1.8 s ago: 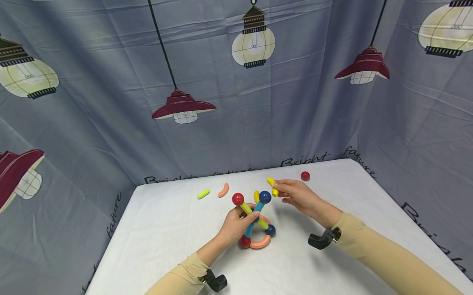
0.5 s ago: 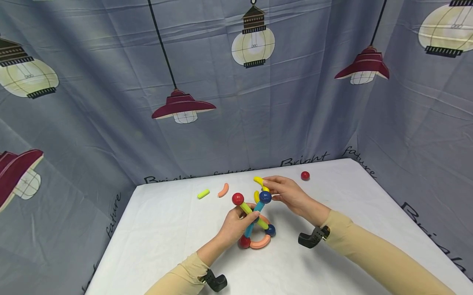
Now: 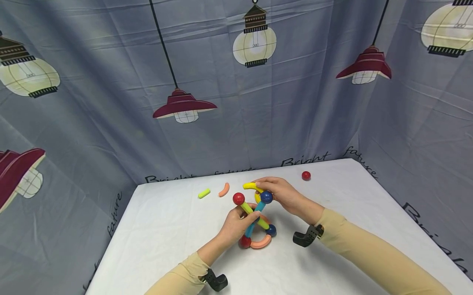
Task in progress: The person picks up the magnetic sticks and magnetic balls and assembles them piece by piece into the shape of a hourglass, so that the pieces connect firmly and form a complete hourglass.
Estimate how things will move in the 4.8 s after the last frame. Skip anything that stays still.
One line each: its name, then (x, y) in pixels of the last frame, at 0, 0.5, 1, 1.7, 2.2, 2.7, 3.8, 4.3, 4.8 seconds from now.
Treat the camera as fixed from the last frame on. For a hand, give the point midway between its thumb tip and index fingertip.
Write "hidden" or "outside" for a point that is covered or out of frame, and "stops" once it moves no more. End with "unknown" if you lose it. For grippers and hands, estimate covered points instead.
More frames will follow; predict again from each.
yellow curved magnetic stick: (253, 186) (251, 189) (251, 190) (252, 192) (252, 192) (252, 192) (261, 195) (270, 197) (271, 197)
left hand: (263, 210) (263, 210) (264, 211) (263, 211) (263, 211) (260, 221) (246, 227) (251, 219) (222, 197)
right hand: (259, 184) (256, 187) (256, 188) (256, 190) (256, 189) (256, 189) (267, 196) (275, 203) (275, 202)

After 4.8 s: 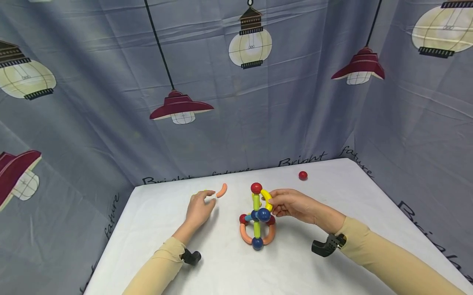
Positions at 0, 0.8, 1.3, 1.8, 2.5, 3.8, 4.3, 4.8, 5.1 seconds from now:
lime green straight magnetic stick: (202, 194) (202, 194) (203, 198) (215, 198) (243, 208) (249, 209) (249, 210) (248, 213) (248, 216)
left hand: (219, 197) (206, 194) (208, 199) (221, 199) (248, 209) (256, 214) (259, 223) (250, 222) (246, 223)

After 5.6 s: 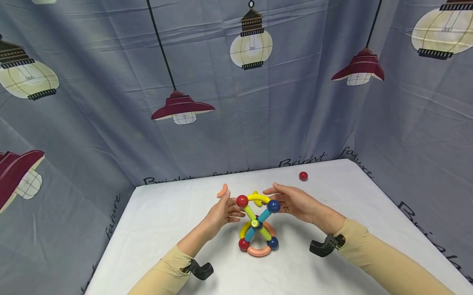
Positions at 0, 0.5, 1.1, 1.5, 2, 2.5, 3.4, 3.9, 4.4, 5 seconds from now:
colorful magnetic hourglass structure: (257, 224) (258, 224) (257, 224) (253, 222) (248, 219) stops
yellow curved magnetic stick: (259, 197) (259, 197) (259, 197) (250, 194) (234, 197) (229, 201) stops
lime green straight magnetic stick: (255, 224) (255, 224) (255, 223) (255, 220) (254, 213) (252, 210) stops
red magnetic ball: (303, 176) (303, 176) (303, 176) (303, 176) (303, 176) (303, 176) (303, 176) (303, 176) (303, 174) (290, 181)
left hand: (244, 199) (255, 191) (255, 192) (248, 192) (237, 199) (235, 206) stops
right hand: (273, 190) (280, 215) (273, 237) (272, 229) (268, 221) (263, 220) (309, 179) (312, 174) (310, 175) (296, 180)

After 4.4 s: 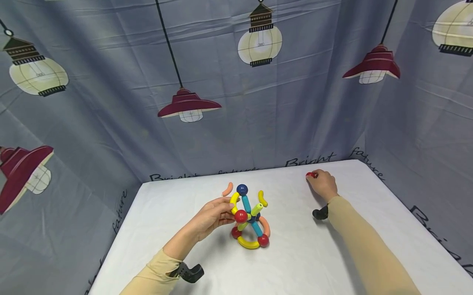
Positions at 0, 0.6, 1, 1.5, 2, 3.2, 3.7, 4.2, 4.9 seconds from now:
red magnetic ball: (311, 175) (298, 182) (280, 186) (267, 197) (264, 202) stops
right hand: (318, 175) (303, 180) (284, 186) (271, 197) (267, 202) (267, 202) (272, 191) (273, 198) (271, 200)

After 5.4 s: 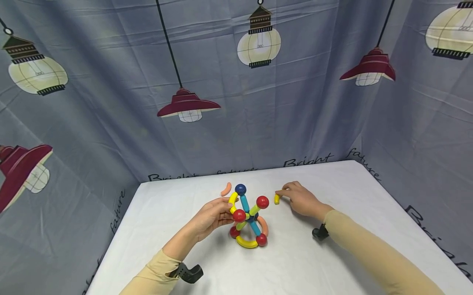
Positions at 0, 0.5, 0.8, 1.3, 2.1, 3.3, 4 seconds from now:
yellow curved magnetic stick: (277, 197) (288, 200) (288, 201) (286, 202) (283, 192) (273, 189) (269, 188)
right hand: (289, 196) (298, 200) (295, 199) (290, 203) (286, 193) (276, 187) (272, 186)

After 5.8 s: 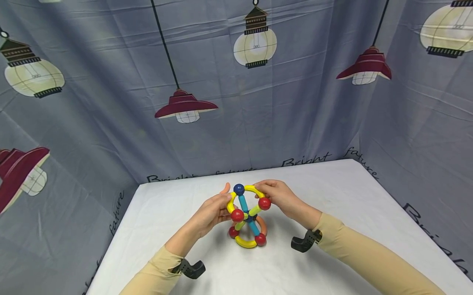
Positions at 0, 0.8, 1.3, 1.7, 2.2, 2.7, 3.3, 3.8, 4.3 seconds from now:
colorful magnetic hourglass structure: (249, 218) (250, 218) (249, 218) (241, 218) (231, 217) stops
yellow curved magnetic stick: (230, 202) (230, 203) (230, 202) (224, 208) (220, 215) stops
lime green straight magnetic stick: (254, 211) (254, 211) (254, 211) (248, 207) (232, 200) stops
red magnetic ball: (265, 203) (265, 204) (264, 203) (255, 197) (234, 187) stops
yellow curved magnetic stick: (255, 189) (256, 190) (256, 189) (242, 187) (219, 189) stops
pink curved magnetic stick: (226, 189) (226, 189) (226, 189) (226, 189) (226, 189) (226, 189) (222, 190) (246, 192) (274, 206)
left hand: (238, 198) (244, 189) (244, 190) (234, 192) (218, 201) stops
right hand: (259, 187) (269, 204) (261, 233) (257, 229) (249, 218) (243, 198) (234, 199) (257, 196) (284, 208)

